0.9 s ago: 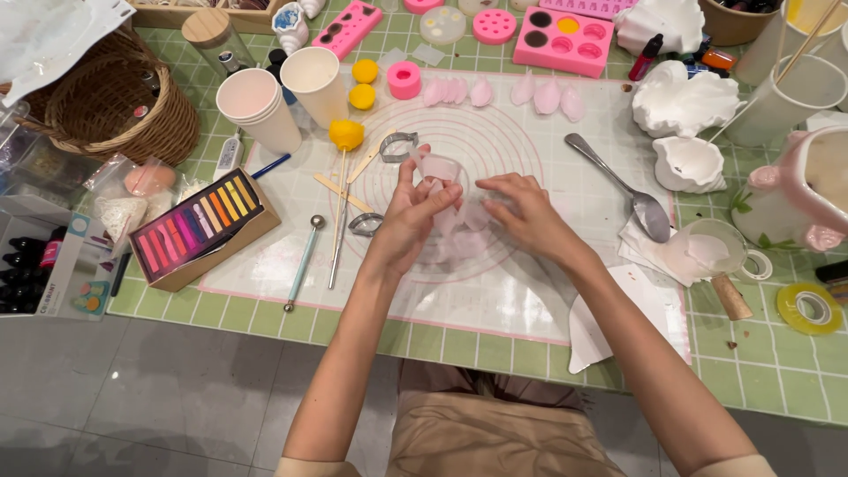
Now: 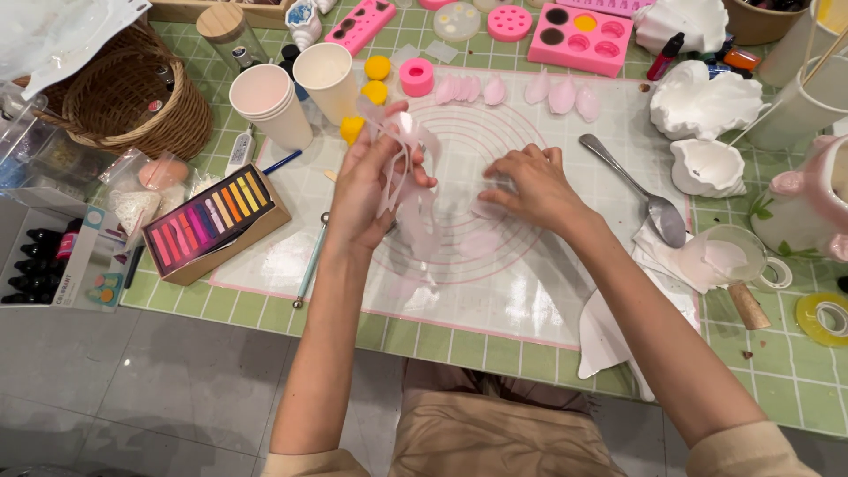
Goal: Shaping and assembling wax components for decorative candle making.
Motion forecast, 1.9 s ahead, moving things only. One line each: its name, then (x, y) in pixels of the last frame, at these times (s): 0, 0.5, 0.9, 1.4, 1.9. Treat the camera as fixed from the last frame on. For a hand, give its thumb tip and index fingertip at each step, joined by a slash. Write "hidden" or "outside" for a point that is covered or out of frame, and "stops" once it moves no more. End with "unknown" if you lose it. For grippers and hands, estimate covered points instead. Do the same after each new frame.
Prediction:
translucent pale pink wax sheet scrap: (411, 183) (588, 189) (681, 245) (752, 241) (828, 236)
left hand: (390, 131)/(405, 104) (582, 160)/(595, 118) (661, 225)/(708, 194) outside (800, 224)/outside
right hand: (486, 199)/(492, 188) (712, 164)/(560, 137) (702, 220)/(673, 209) outside/(829, 190) outside/(832, 164)

